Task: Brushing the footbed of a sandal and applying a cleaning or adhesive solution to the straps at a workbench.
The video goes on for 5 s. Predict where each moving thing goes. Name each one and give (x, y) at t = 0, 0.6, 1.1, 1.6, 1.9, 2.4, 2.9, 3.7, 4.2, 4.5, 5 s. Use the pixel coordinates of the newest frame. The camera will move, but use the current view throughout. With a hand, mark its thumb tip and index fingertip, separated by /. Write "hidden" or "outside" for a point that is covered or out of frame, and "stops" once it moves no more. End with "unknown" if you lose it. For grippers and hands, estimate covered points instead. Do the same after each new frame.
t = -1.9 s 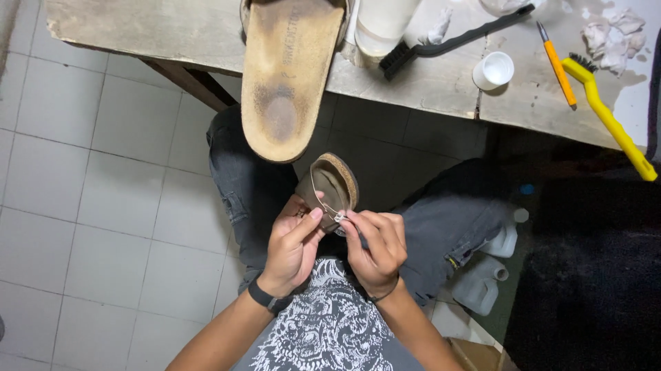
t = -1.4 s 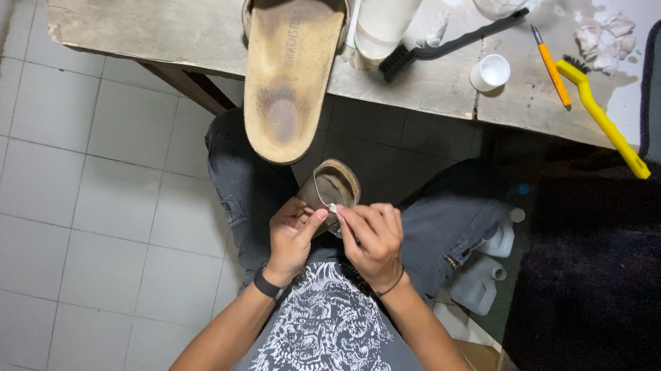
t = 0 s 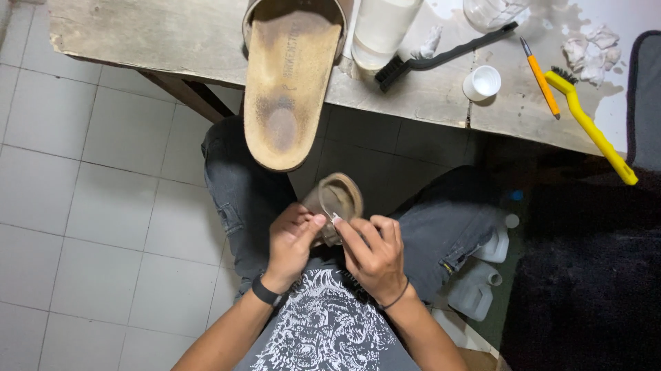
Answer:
brown buckle-strap cork sandal: (329, 213) (325, 208) (325, 227) (343, 245) (366, 251) (364, 251) (366, 249) (360, 248) (360, 250) (358, 251) (361, 245)
small white tissue wad: (335, 217) (330, 213) (345, 233) (370, 217) (399, 233) (388, 239) (388, 240) (389, 243) (380, 231) (373, 229) (384, 240)
left hand: (321, 216)/(313, 213) (313, 211)/(307, 206) (314, 207)/(312, 211) (311, 219)/(351, 220) (341, 224)/(377, 229) (335, 225)/(375, 230) (324, 219)/(385, 227) (325, 226)/(372, 225) (338, 230)/(379, 230) (336, 231)/(375, 229) (335, 226)/(374, 224)
right hand: (344, 231)/(338, 226) (335, 226)/(333, 223) (347, 239)/(347, 236) (376, 220)/(374, 220) (394, 239)/(393, 240) (393, 239)/(389, 239) (382, 227)/(381, 230) (394, 244)/(396, 248) (386, 231)/(387, 233) (380, 230)/(383, 231) (387, 250)/(393, 257)

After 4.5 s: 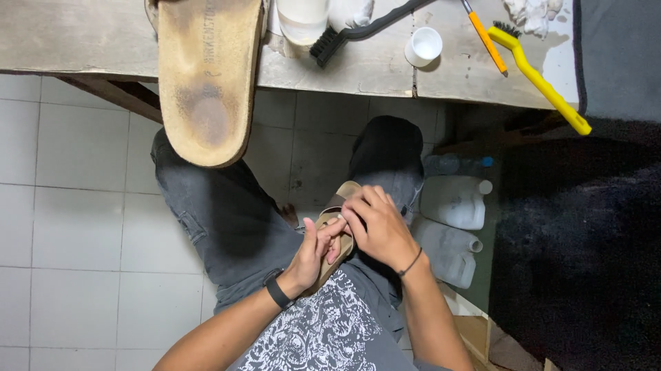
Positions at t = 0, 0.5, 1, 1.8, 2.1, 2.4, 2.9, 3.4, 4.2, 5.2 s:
brown buckle-strap cork sandal: (330, 239) (332, 233) (332, 235) (332, 237) (334, 238) (333, 236) (333, 235) (332, 235) (321, 238) (335, 258)
small white tissue wad: (341, 215) (353, 225) (365, 235) (361, 223) (370, 216) (360, 219) (350, 219) (345, 229) (362, 216) (360, 220)
left hand: (305, 222)/(346, 214) (301, 218)/(344, 210) (298, 220)/(339, 210) (314, 217)/(349, 224) (314, 218)/(349, 226) (312, 216)/(348, 223) (311, 213)/(350, 222) (329, 217)/(347, 232) (291, 210)/(348, 216) (276, 257)/(366, 230)
right hand: (348, 215)/(351, 216) (357, 235)/(364, 240) (368, 237)/(370, 242) (361, 229)/(358, 229) (370, 221)/(368, 222) (363, 222)/(361, 222) (355, 225)/(351, 226) (357, 231)/(354, 235) (367, 221)/(366, 218) (360, 234)/(365, 244)

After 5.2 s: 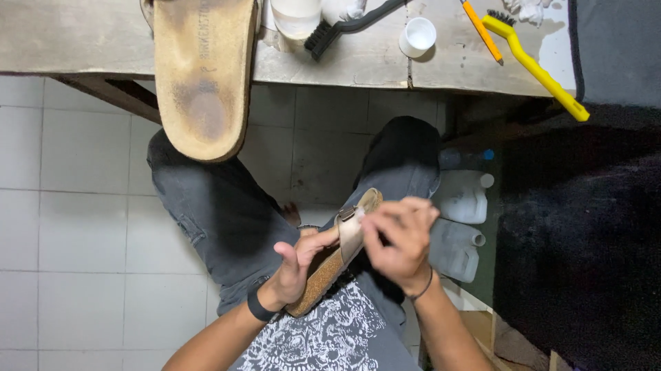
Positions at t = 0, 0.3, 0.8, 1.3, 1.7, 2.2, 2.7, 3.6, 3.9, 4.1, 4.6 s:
brown buckle-strap cork sandal: (335, 253) (339, 251) (334, 255) (327, 256) (327, 255) (336, 254) (340, 254) (319, 246) (319, 251) (319, 249) (301, 221)
small white tissue wad: (359, 214) (365, 217) (361, 239) (330, 260) (355, 223) (360, 217) (363, 223) (363, 191) (365, 183) (319, 231) (460, 27)
left hand: (276, 252)/(366, 224) (278, 246)/(365, 223) (272, 238)/(360, 223) (263, 231)/(350, 217) (262, 230)/(350, 215) (286, 253)/(364, 225) (288, 265)/(362, 222) (219, 222)/(341, 199) (216, 232)/(351, 200) (216, 247)/(346, 201) (168, 219)/(286, 171)
right hand: (360, 229)/(365, 238) (366, 235)/(366, 234) (362, 243)/(356, 244) (341, 259)/(339, 259) (353, 239)/(352, 242) (360, 231)/(357, 241) (366, 229)/(366, 232) (367, 207)/(363, 215) (364, 202)/(362, 208) (340, 231)/(342, 228) (491, 17)/outside

